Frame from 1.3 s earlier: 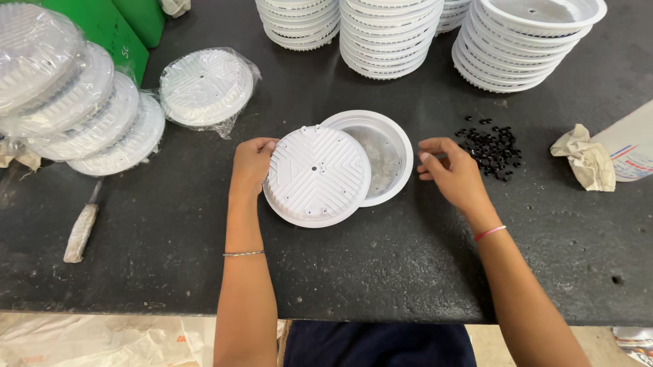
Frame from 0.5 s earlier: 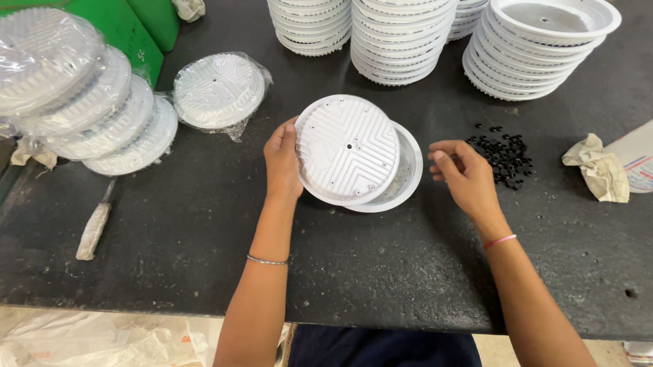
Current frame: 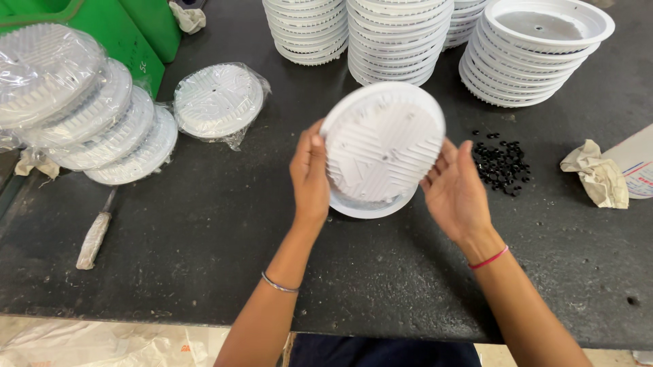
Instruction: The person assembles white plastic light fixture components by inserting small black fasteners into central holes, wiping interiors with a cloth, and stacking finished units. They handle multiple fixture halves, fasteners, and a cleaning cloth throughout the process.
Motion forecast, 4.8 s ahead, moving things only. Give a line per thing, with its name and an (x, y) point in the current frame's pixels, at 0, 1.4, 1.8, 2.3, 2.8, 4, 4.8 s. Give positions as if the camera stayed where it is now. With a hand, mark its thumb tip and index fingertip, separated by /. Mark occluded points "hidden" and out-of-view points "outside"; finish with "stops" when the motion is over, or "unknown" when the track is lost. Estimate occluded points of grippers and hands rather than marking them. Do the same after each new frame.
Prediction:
white round ribbed light housing: (383, 145) (383, 166) (388, 164) (397, 165) (400, 165) (381, 165) (397, 174)
left hand: (316, 134)/(331, 119) (288, 136)/(331, 112) (288, 137)/(337, 108) (299, 136)/(349, 105) (301, 136)/(353, 106) (290, 133)/(332, 108) (343, 173)/(361, 159)
right hand: (470, 145)/(427, 135) (498, 140)/(435, 124) (502, 139)/(437, 125) (505, 139)/(441, 124) (507, 137)/(444, 122) (439, 152)/(432, 125) (447, 150)/(440, 125)

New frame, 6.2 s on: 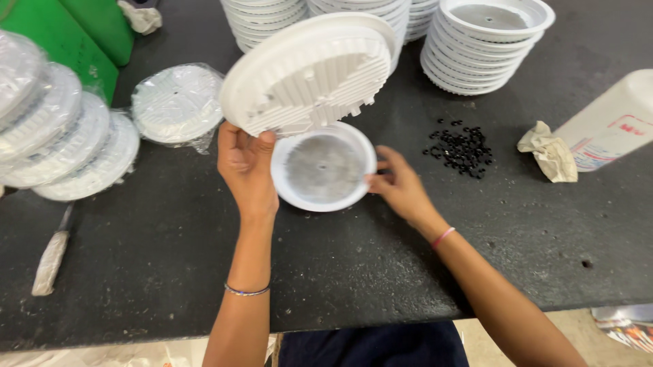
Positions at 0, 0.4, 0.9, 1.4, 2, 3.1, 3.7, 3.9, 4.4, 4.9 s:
white round ribbed light housing: (309, 76) (358, 111) (359, 169) (363, 198) (366, 193) (375, 193) (375, 192) (375, 193) (377, 193) (384, 191)
white round ribbed light housing: (323, 166) (252, 156) stops
small black fastener: hidden hidden hidden hidden (436, 157) (380, 184) (381, 183) (381, 184) (380, 184) (392, 183)
left hand: (272, 133)/(250, 113) (306, 143)/(299, 129) (326, 157)/(320, 151) (329, 166)/(328, 169) (334, 162)/(319, 152) (349, 162)/(331, 152) (351, 162)/(334, 152) (352, 162)/(334, 152) (349, 162)/(332, 152) (357, 161)/(339, 152)
right hand: (367, 176)/(378, 148) (411, 153)/(402, 143) (427, 161)/(416, 166) (429, 154)/(425, 146) (441, 163)/(439, 152) (385, 189)/(379, 177) (386, 189)/(380, 177) (386, 190)/(380, 178) (388, 186)/(384, 172) (395, 185)/(392, 132)

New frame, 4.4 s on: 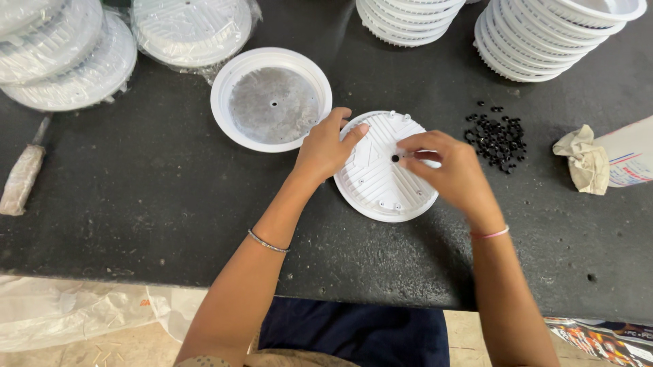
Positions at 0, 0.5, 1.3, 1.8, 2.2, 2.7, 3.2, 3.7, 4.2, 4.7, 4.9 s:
white round ribbed light housing: (388, 166) (393, 165) (393, 167) (406, 160) (457, 110) outside outside outside outside outside hidden
white round ribbed light housing: (271, 100) (271, 100) (271, 100) (271, 100) (271, 100) (271, 100) (271, 100) (277, 101) (370, 130) (383, 102) (384, 103)
small black fastener: (395, 158) (403, 158) (409, 160) (413, 161) (437, 128) hidden hidden hidden hidden hidden hidden
left hand: (364, 127)/(347, 113) (372, 127)/(353, 114) (378, 134)/(356, 109) (379, 142)/(367, 85) (374, 116)/(339, 43) (272, 76)/(236, 41) (236, 77)/(209, 51) (221, 77)/(217, 71) (287, 98)/(294, 106) (308, 111)/(316, 83) (313, 114)/(317, 82)
right hand: (403, 161)/(401, 145) (408, 161)/(415, 103) (403, 167)/(400, 103) (473, 161)/(453, 153) (507, 149)/(506, 140) (598, 8)/outside (579, 14)/(567, 1) (473, 78)/(479, 55) (434, 124)/(425, 120) (426, 135)/(429, 107) (424, 136)/(428, 108)

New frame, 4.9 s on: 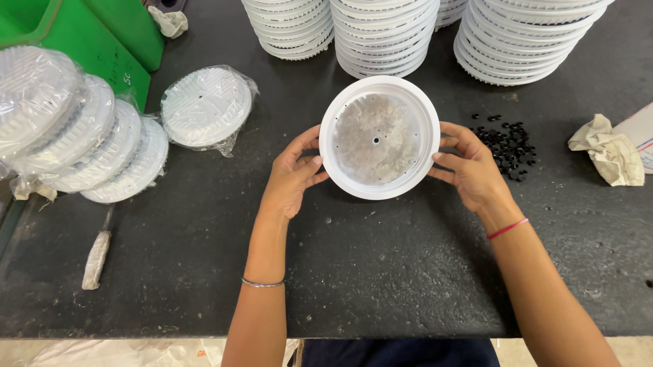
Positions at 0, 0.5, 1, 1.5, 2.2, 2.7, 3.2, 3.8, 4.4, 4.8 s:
white round ribbed light housing: (379, 138) (382, 140) (383, 140) (377, 144) (371, 144) (373, 144) (376, 147) (393, 161) (375, 138) (382, 146)
left hand: (323, 158)/(322, 129) (326, 161)/(325, 131) (328, 160)/(328, 131) (316, 159)/(322, 134) (312, 157)/(316, 132) (315, 154)/(318, 130) (327, 158)/(324, 130) (326, 159)/(336, 155) (322, 148)/(320, 130) (326, 145)/(330, 139)
right hand: (436, 155)/(434, 127) (436, 157)/(435, 131) (439, 158)/(437, 133) (437, 154)/(430, 137) (436, 153)/(425, 136) (435, 151)/(426, 137) (432, 150)/(427, 139) (462, 124)/(434, 138) (436, 145)/(431, 137) (438, 148)/(430, 138)

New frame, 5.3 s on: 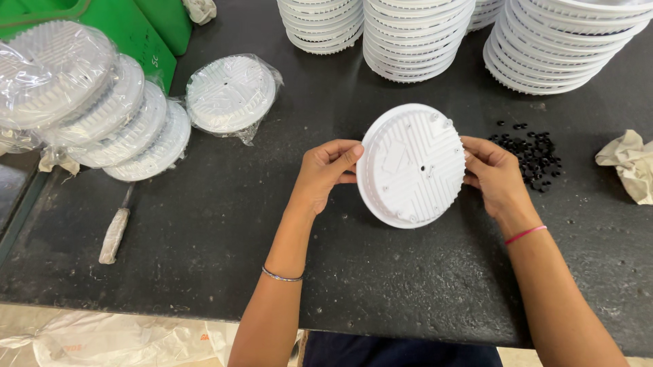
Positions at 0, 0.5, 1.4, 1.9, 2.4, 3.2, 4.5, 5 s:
white round ribbed light housing: (411, 166) (407, 173) (404, 174) (402, 174) (396, 177) (390, 187) (405, 178) (409, 178)
small black fastener: hidden hidden hidden hidden hidden (482, 152) (421, 175) (425, 174)
left hand: (360, 149)/(364, 148) (355, 150)/(361, 149) (351, 151)/(355, 150) (350, 152)/(353, 151) (357, 154)/(357, 151) (351, 158)/(349, 163) (371, 152)/(368, 141) (377, 154)/(374, 139)
right hand: (463, 152)/(456, 142) (460, 150)/(452, 141) (458, 150)/(449, 142) (458, 151)/(447, 142) (452, 152)/(441, 142) (486, 155)/(489, 149) (424, 185)/(424, 170) (426, 184)/(425, 168)

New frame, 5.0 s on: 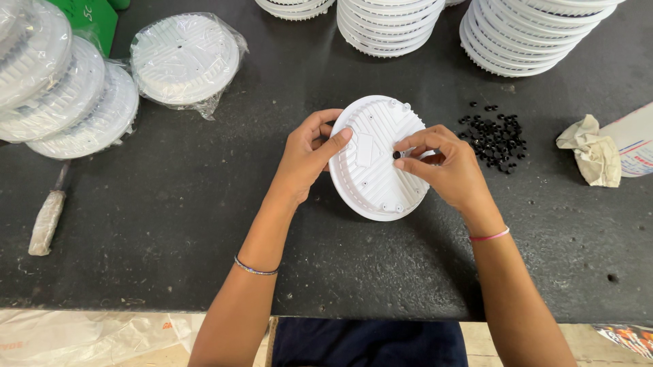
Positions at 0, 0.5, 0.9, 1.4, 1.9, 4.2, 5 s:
white round ribbed light housing: (382, 158) (381, 158) (383, 156) (385, 155) (382, 154) hidden outside
left hand: (350, 133)/(347, 117) (349, 133)/(347, 117) (358, 141)/(350, 113) (362, 144)/(353, 113) (355, 143)/(350, 111) (272, 105)/(259, 91) (239, 103)/(238, 104)
right hand: (398, 165)/(398, 149) (401, 163)/(402, 143) (403, 154)/(426, 108) (404, 162)/(434, 106) (395, 160)/(434, 102) (508, 47)/(506, 31) (422, 119)/(412, 113)

